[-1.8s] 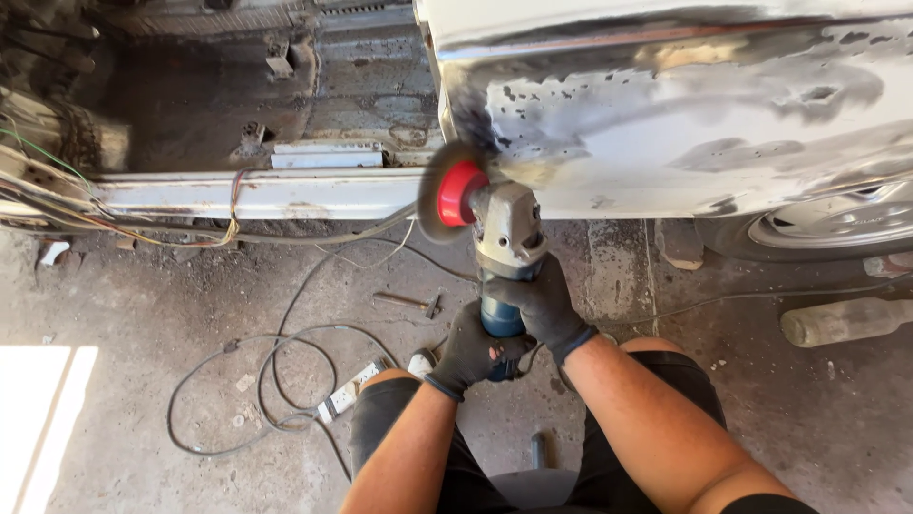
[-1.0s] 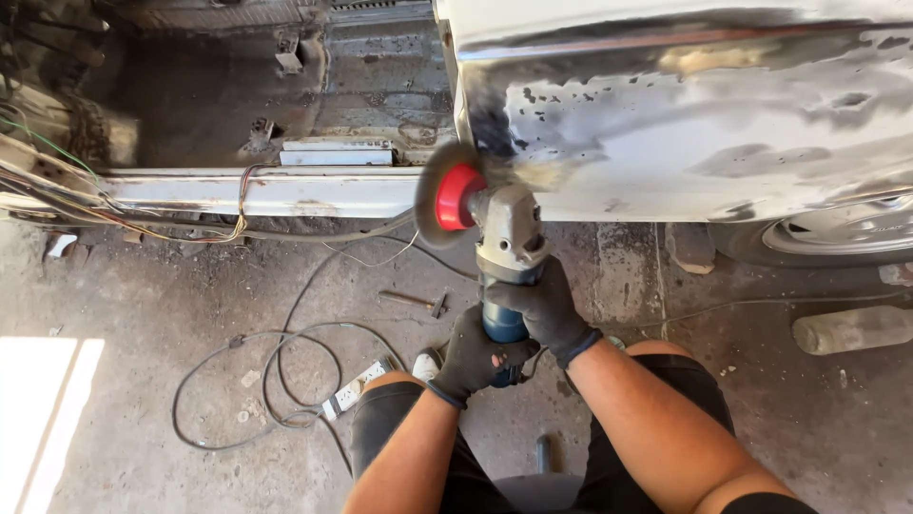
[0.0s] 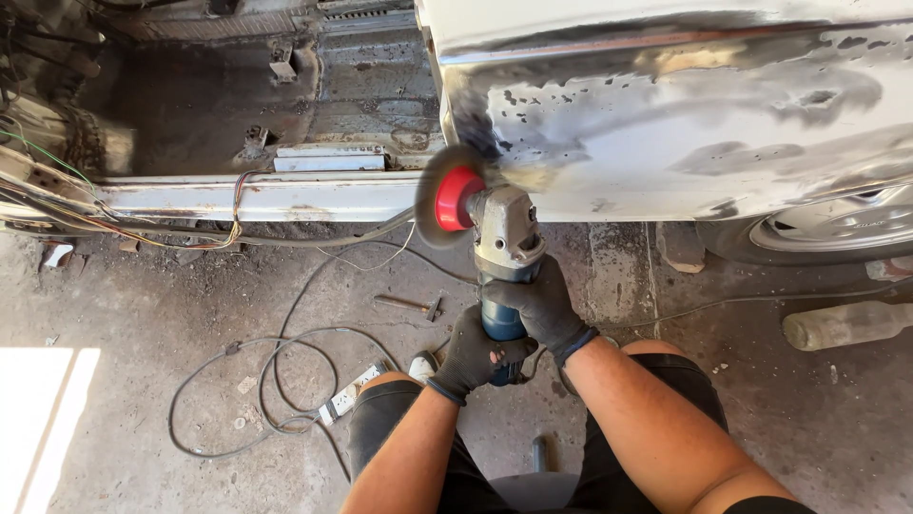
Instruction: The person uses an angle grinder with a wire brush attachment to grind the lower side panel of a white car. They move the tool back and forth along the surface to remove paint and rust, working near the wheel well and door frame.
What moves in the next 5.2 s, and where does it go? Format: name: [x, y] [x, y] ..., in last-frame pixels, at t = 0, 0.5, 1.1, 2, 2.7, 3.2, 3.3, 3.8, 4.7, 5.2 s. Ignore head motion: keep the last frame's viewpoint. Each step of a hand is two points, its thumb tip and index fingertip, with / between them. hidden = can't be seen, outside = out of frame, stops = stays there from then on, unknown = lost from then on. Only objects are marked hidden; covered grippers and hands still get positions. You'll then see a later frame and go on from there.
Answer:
angle grinder with red wire brush: [506, 260] [505, 257] [512, 258] [528, 303] [494, 276] [469, 235] [483, 238] [499, 256] [531, 289] [538, 292]
left hand: [519, 317]/[523, 310] [533, 324]/[527, 307] [550, 334]/[534, 300] [563, 369]/[532, 335] [531, 324]/[509, 310] [518, 312]/[487, 288] [520, 316]/[490, 290] [539, 324]/[511, 308] [575, 382]/[542, 349] [574, 381]/[537, 373]
right hand: [486, 289]/[491, 256] [485, 291]/[491, 258] [489, 287]/[494, 256] [496, 334]/[504, 304] [469, 310]/[481, 270] [452, 278]/[462, 234] [461, 277]/[471, 236] [477, 288]/[491, 249] [510, 320]/[514, 288] [513, 328]/[517, 294]

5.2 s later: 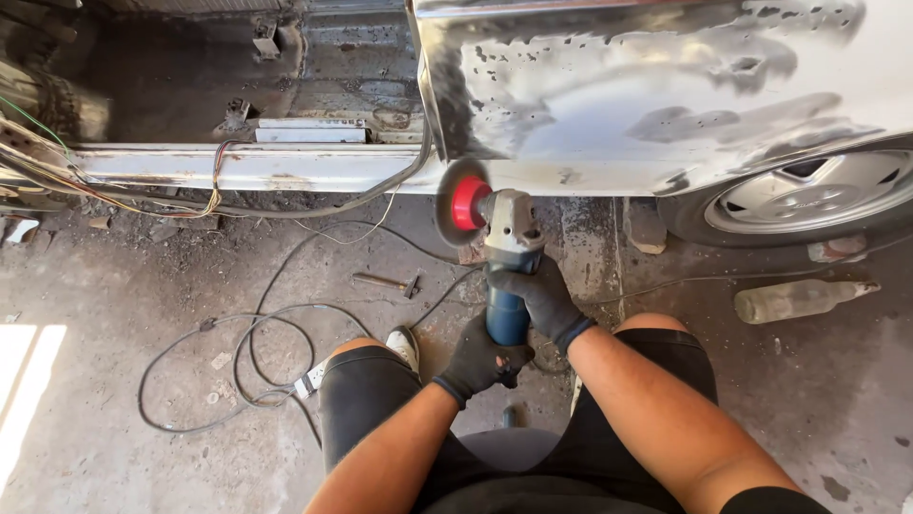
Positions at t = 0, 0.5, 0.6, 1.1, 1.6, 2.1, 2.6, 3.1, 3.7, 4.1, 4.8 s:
angle grinder with red wire brush: [511, 251] [500, 198] [497, 189] [486, 183] [487, 183] [530, 200] [601, 225] [573, 239] [554, 228] stops
left hand: [542, 333]/[508, 330] [528, 295]/[496, 250] [526, 279]/[492, 244] [510, 272]/[483, 247] [520, 270]/[493, 246] [534, 314]/[499, 268] [528, 352]/[525, 334] [521, 400]/[523, 383] [508, 364]/[487, 352] [518, 382]/[518, 354] [506, 404]/[524, 387]
right hand: [486, 281]/[490, 252] [471, 231]/[479, 192] [468, 221]/[478, 179] [459, 211]/[476, 171] [460, 213]/[477, 172] [498, 233]/[517, 190] [567, 258]/[576, 211] [560, 273]/[543, 229] [500, 268]/[521, 222] [510, 267]/[532, 227] [526, 278]/[531, 226]

